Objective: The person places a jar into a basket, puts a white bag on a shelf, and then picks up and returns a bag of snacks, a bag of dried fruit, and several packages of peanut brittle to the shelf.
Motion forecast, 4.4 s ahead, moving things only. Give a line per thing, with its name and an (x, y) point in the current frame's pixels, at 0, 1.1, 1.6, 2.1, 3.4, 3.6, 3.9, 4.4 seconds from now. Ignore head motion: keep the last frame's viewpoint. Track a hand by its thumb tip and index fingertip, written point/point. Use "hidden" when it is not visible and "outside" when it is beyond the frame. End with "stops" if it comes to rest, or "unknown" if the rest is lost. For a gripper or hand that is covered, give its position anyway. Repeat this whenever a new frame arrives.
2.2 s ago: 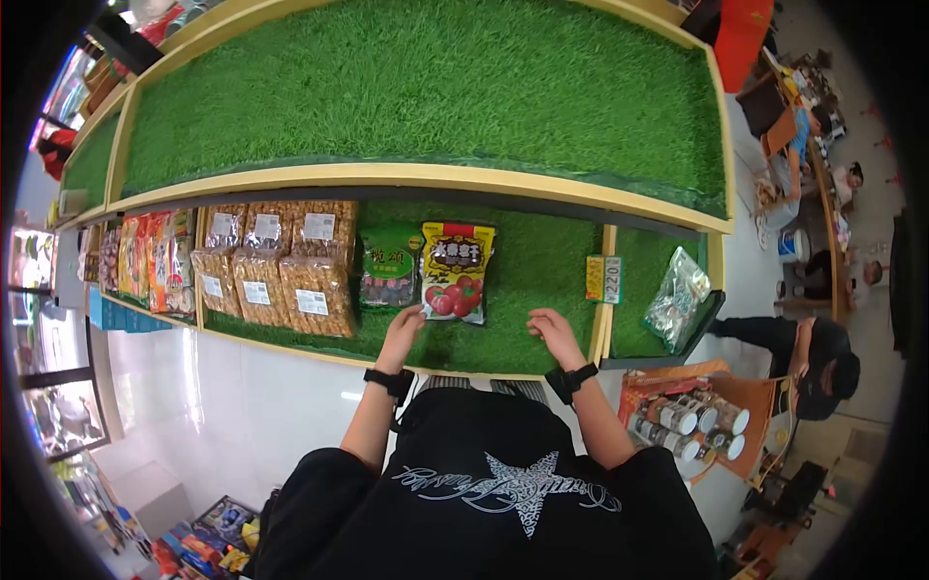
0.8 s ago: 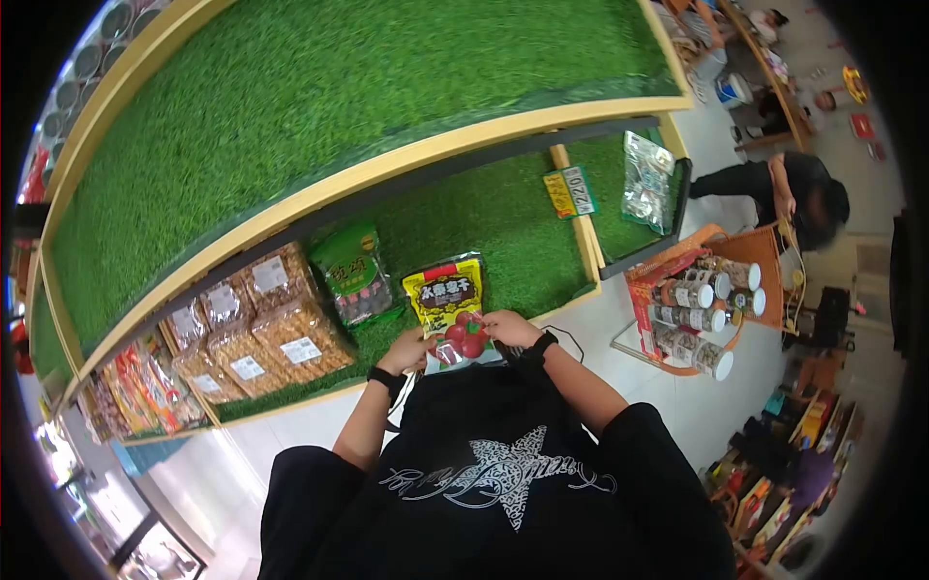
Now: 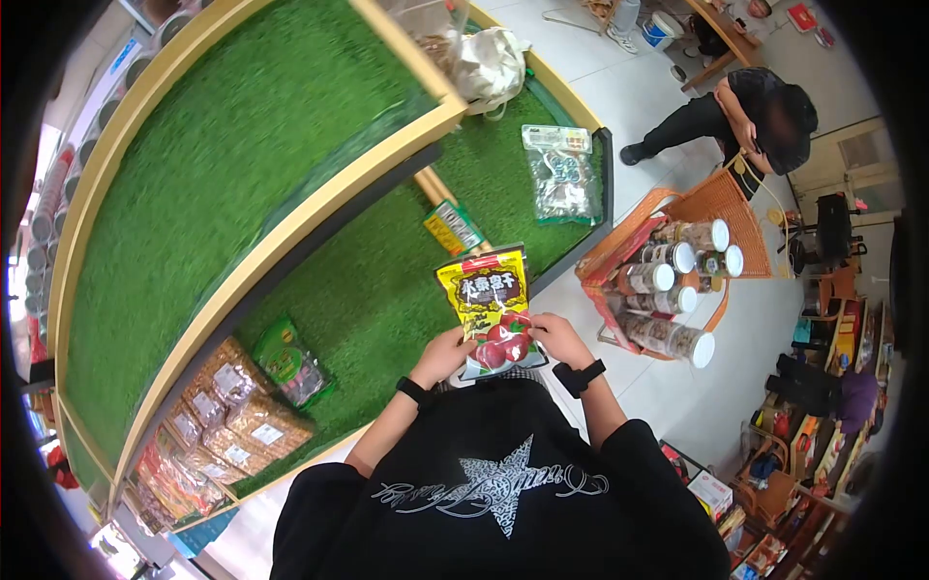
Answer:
yellow dried peach bag: (491, 312) (575, 170) (569, 165) stops
green dried fruit bag: (290, 362) (290, 362) (290, 362) (290, 362) (320, 366) (342, 375) (341, 377) (368, 364)
left hand: (474, 341)/(474, 335) (560, 194)/(537, 185) (491, 231)/(484, 225) (322, 386)/(321, 376) (331, 395)/(316, 390) (350, 401)/(340, 392) (342, 401)/(338, 390) (363, 385)/(360, 373)
right hand: (531, 332)/(533, 331) (582, 207)/(586, 182) (552, 231)/(552, 214) (395, 363)/(392, 353) (333, 371)/(344, 363) (356, 374)/(366, 371) (364, 384)/(368, 381) (396, 370)/(396, 367)

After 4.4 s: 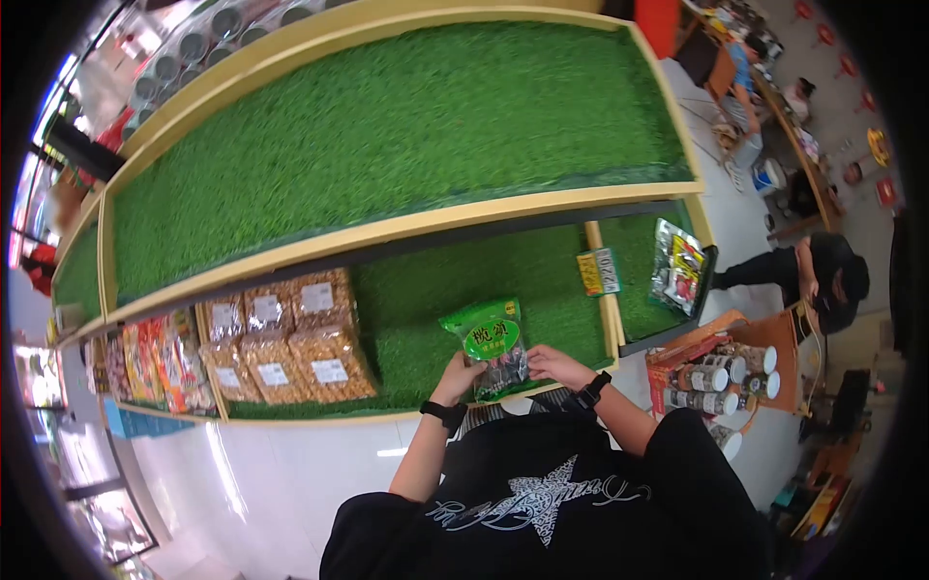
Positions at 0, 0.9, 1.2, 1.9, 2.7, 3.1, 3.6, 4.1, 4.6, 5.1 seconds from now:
green dried fruit bag: (492, 348) (679, 298) (696, 279) (689, 268) stops
left hand: (484, 363)/(480, 353) (678, 306)/(668, 297) (689, 280)/(684, 274) (685, 297)/(680, 270) (650, 295)/(637, 286) (524, 428)/(506, 411) (417, 557)/(409, 543) (362, 522)/(357, 507) (324, 442)/(324, 428) (290, 381)/(297, 372)
right hand: (530, 360)/(526, 359) (701, 325)/(696, 322) (714, 300)/(711, 298) (688, 293)/(698, 275) (680, 299)/(686, 287) (616, 328)/(613, 315) (486, 426)/(480, 417) (440, 395)/(437, 389) (391, 376)/(387, 373) (362, 385)/(368, 373)

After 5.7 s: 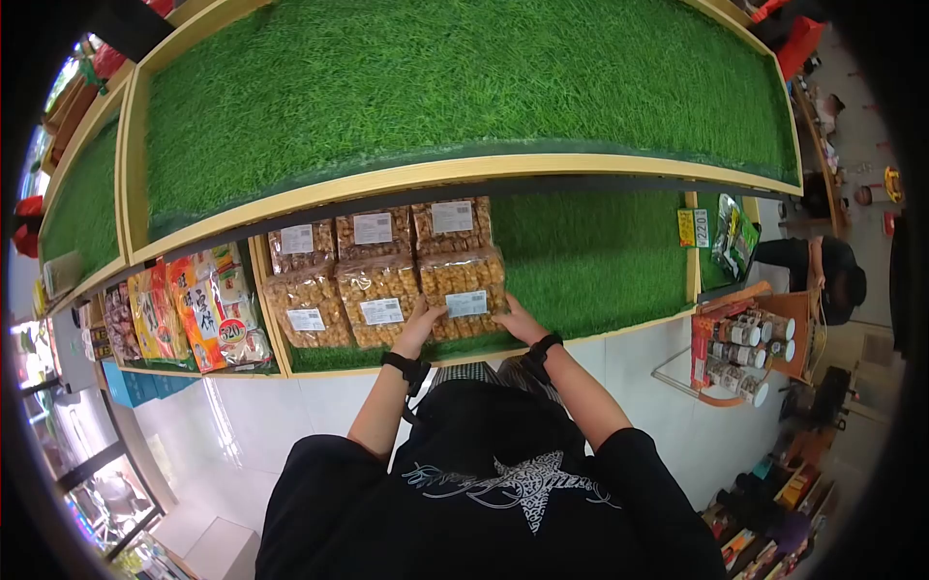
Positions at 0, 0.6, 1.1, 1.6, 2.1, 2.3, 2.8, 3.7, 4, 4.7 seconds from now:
clear peanut brittle package: (464, 296) (547, 298) (715, 375) (741, 406) (785, 348) (789, 325) (774, 271) (755, 212) (747, 196) (726, 184)
left hand: (444, 307)/(425, 298) (516, 321)/(498, 291) (690, 388)/(696, 349) (736, 406)/(735, 374) (778, 344)/(776, 313) (783, 321)/(780, 293) (770, 280)/(759, 250) (761, 205)/(753, 187) (753, 191)/(751, 175) (728, 181)/(723, 171)
right hand: (492, 317)/(503, 290) (581, 326)/(585, 295) (714, 423)/(729, 390) (729, 452)/(745, 424) (779, 394)/(793, 370) (786, 370)/(797, 346) (789, 300)/(784, 279) (764, 239)/(759, 236) (757, 223)/(754, 221) (728, 197)/(723, 199)

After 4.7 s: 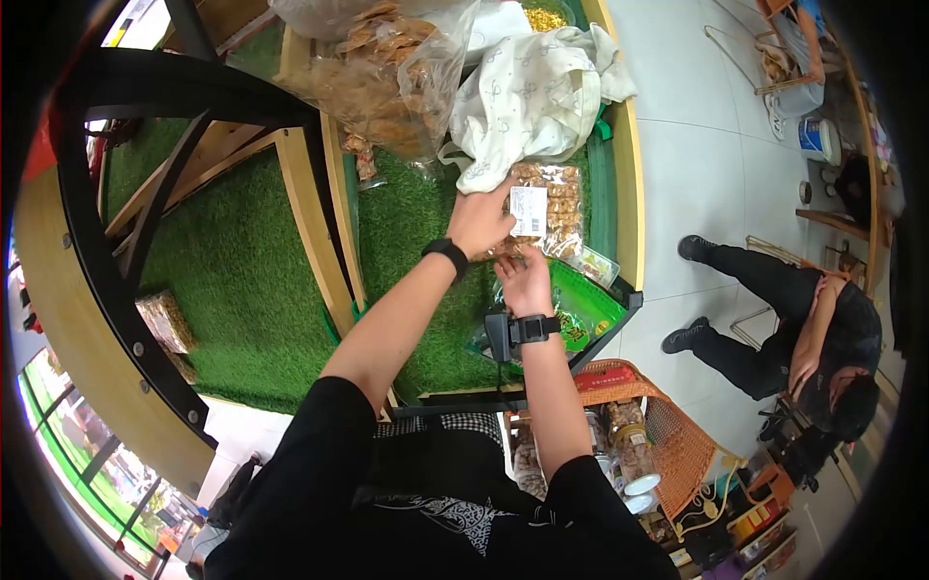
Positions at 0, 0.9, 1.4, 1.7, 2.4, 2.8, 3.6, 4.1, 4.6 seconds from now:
left hand: (506, 219)/(510, 185) (452, 285)/(455, 268) (324, 464)/(320, 448) (273, 517)/(264, 506) (278, 542)/(272, 537) (242, 527)/(237, 521) (177, 458)/(174, 450) (165, 399)/(173, 391) (180, 379)/(183, 379)
right hand: (524, 246)/(516, 246) (502, 281)/(495, 270) (366, 422)/(360, 406) (286, 477)/(279, 468) (230, 507)/(229, 504) (193, 473)/(193, 470) (157, 420)/(159, 416) (153, 390)/(153, 377) (164, 370)/(161, 353)

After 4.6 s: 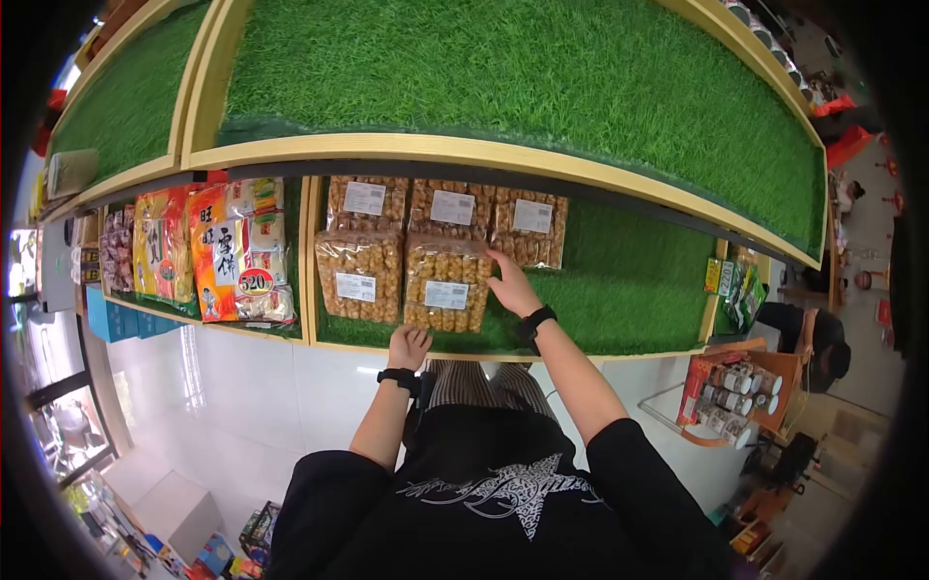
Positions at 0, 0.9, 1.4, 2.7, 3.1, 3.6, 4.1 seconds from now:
clear peanut brittle package: (446, 286) (682, 358) (727, 447) (779, 340) (782, 309) (761, 272) (738, 244)
left hand: (410, 324)/(414, 325) (641, 378)/(651, 333) (724, 454)/(742, 422) (787, 347)/(789, 317) (794, 311)/(786, 287) (769, 261)/(751, 246) (750, 230)/(730, 219)
right hand: (488, 281)/(491, 252) (689, 426)/(702, 402) (706, 496)/(719, 480) (777, 374)/(777, 364) (786, 334)/(783, 328) (774, 296)/(770, 291) (748, 263)/(744, 262)

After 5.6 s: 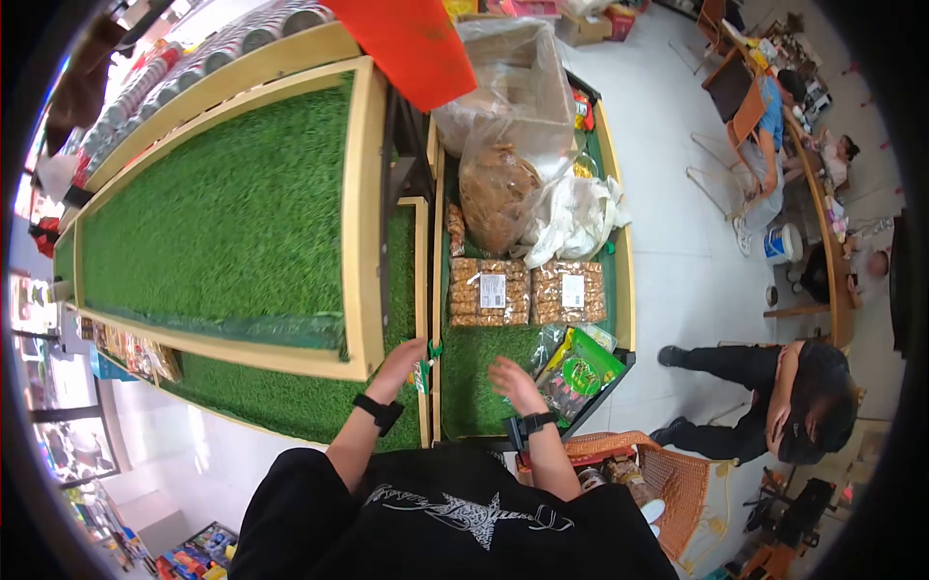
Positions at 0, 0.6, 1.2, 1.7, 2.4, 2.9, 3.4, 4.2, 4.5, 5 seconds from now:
clear peanut brittle package: (163, 362) (163, 362) (163, 362) (163, 362) (163, 362) (163, 362) (163, 362) (162, 354) (170, 359) (163, 387)
left hand: (423, 345)/(429, 340) (289, 449)/(295, 433) (228, 503)/(232, 489) (226, 551)/(228, 541) (164, 510)/(165, 502) (149, 467)/(154, 461) (117, 399)/(121, 391) (139, 346)/(149, 341) (143, 350)/(151, 345) (134, 381)/(143, 377)
right hand: (504, 367)/(497, 358) (424, 435)/(414, 428) (332, 477)/(331, 466) (229, 485)/(229, 481) (178, 419)/(181, 418) (170, 408)/(173, 408) (140, 375)/(145, 374) (162, 363)/(177, 357) (158, 374)/(174, 365) (149, 410)/(157, 392)

